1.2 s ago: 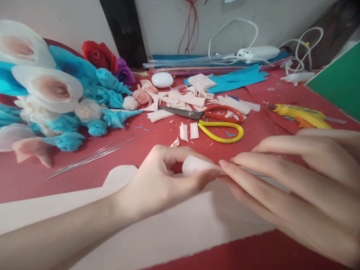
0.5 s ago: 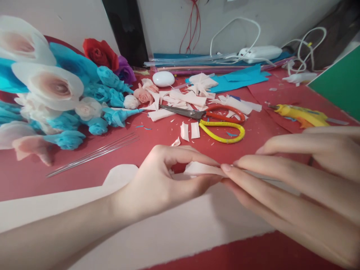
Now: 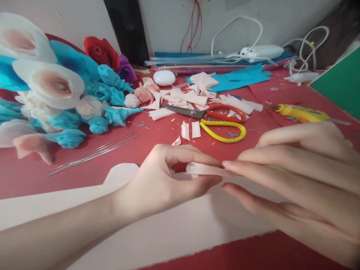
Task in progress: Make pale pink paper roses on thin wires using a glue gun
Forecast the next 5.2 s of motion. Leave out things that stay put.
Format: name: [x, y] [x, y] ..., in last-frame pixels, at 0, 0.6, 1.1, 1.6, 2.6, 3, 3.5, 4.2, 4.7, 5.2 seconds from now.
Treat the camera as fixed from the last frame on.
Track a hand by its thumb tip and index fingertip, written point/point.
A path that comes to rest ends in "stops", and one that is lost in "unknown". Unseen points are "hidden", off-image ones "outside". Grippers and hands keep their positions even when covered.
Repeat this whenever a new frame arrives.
pale pink paper rose on a wire: [201, 170] [200, 168] [201, 165] [202, 166] [204, 172] [204, 172] [204, 171] [198, 162] [154, 97] [173, 113]
left hand: [217, 177]/[226, 175] [218, 172]/[223, 176] [219, 172]/[226, 176] [216, 172]/[224, 177] [220, 180]/[226, 183] [219, 180]/[227, 183] [219, 178]/[230, 183] [217, 166]/[224, 169] [179, 106]/[179, 108] [200, 126]/[206, 130]
right hand: [232, 176]/[230, 169] [227, 187]/[225, 178] [245, 168]/[244, 170] [252, 145]/[251, 159] [244, 154]/[250, 161] [242, 150]/[247, 160] [229, 178]/[233, 191] [265, 175]/[272, 187] [271, 139]/[279, 150] [259, 108]/[265, 121]

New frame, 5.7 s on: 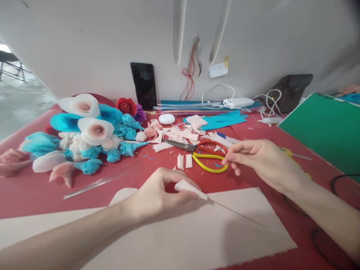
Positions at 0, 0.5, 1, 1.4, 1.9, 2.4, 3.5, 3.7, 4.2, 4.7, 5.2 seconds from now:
pale pink paper rose on a wire: [189, 188] [191, 201] [185, 181] [185, 170] [192, 161] [215, 199] [216, 173] [211, 160] [204, 167] [218, 181] [216, 164]
left hand: [198, 196]/[204, 200] [197, 211]/[210, 212] [196, 190]/[201, 193] [198, 180]/[196, 185] [204, 182]/[203, 191] [200, 195]/[211, 195] [196, 179]/[203, 157] [196, 180]/[203, 171] [204, 185]/[210, 200] [204, 195]/[216, 193] [159, 191]/[166, 196]
right hand: [223, 156]/[227, 160] [193, 154]/[202, 160] [203, 173]/[198, 178] [199, 180]/[199, 191] [200, 180]/[180, 196] [198, 200]/[184, 189] [202, 181]/[189, 183] [198, 180]/[187, 185] [201, 193]/[181, 203] [201, 207]/[196, 211] [201, 191]/[197, 192]

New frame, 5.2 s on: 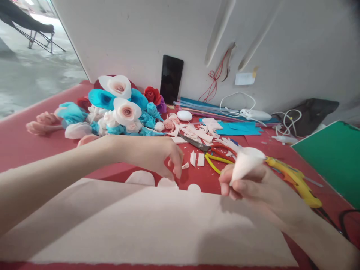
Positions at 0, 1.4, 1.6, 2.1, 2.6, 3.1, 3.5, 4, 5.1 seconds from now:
pale pink paper rose on a wire: [246, 163] [198, 186] [199, 186] [209, 179] [259, 176] [237, 185] [247, 180] [244, 182] [233, 171]
pale pink paper petal: [167, 184] [165, 186] [167, 186] [179, 174] [217, 164] [227, 156] [231, 170] [226, 174] [217, 171]
left hand: [174, 179]/[180, 185] [171, 182]/[168, 189] [172, 180]/[172, 188] [184, 161]/[180, 161] [227, 172]/[231, 146] [226, 165]/[234, 176] [235, 185]/[258, 203] [246, 201]/[248, 199] [244, 188]/[246, 197]
right hand: [226, 185]/[221, 185] [201, 205]/[195, 212] [201, 206]/[194, 211] [207, 199]/[200, 201] [226, 188]/[222, 189] [220, 201]/[223, 209] [223, 196]/[224, 204] [220, 199]/[224, 217] [223, 190]/[226, 208]

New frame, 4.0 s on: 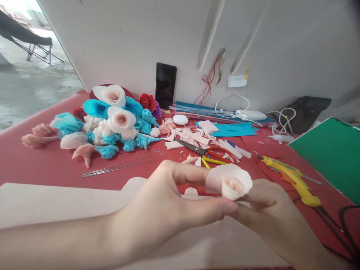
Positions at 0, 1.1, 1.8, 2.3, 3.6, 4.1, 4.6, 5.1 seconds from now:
pale pink paper rose on a wire: [236, 186] [225, 175] [223, 171] [226, 169] [229, 173] [222, 171] [226, 171] [210, 185]
pale pink paper petal: [217, 178] [210, 175] [211, 170] [213, 168] [213, 169] [210, 168] [214, 174] [222, 188]
left hand: [237, 206]/[239, 203] [234, 193]/[237, 202] [230, 187]/[232, 198] [221, 189]/[229, 193] [226, 194]/[234, 201] [221, 188]/[228, 206] [200, 153]/[215, 143] [225, 212]/[234, 174]
right hand: [212, 204]/[218, 222] [216, 195]/[222, 212] [217, 196]/[220, 208] [221, 191]/[224, 211] [220, 195]/[224, 214] [218, 193]/[223, 212] [220, 195]/[231, 215] [218, 219]/[223, 228]

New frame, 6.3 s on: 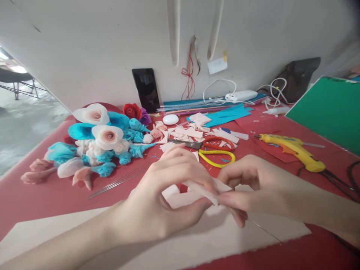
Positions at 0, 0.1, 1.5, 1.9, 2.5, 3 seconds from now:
pale pink paper rose on a wire: [205, 191] [209, 195] [201, 202] [205, 202] [210, 203] [209, 203]
pale pink paper petal: [217, 189] [218, 190] [217, 204] [218, 200] [216, 202] [215, 202]
right hand: [214, 201]/[224, 215] [215, 202]/[223, 216] [225, 205]/[219, 211] [216, 191]/[222, 206] [213, 195]/[216, 205] [220, 210]/[217, 213]

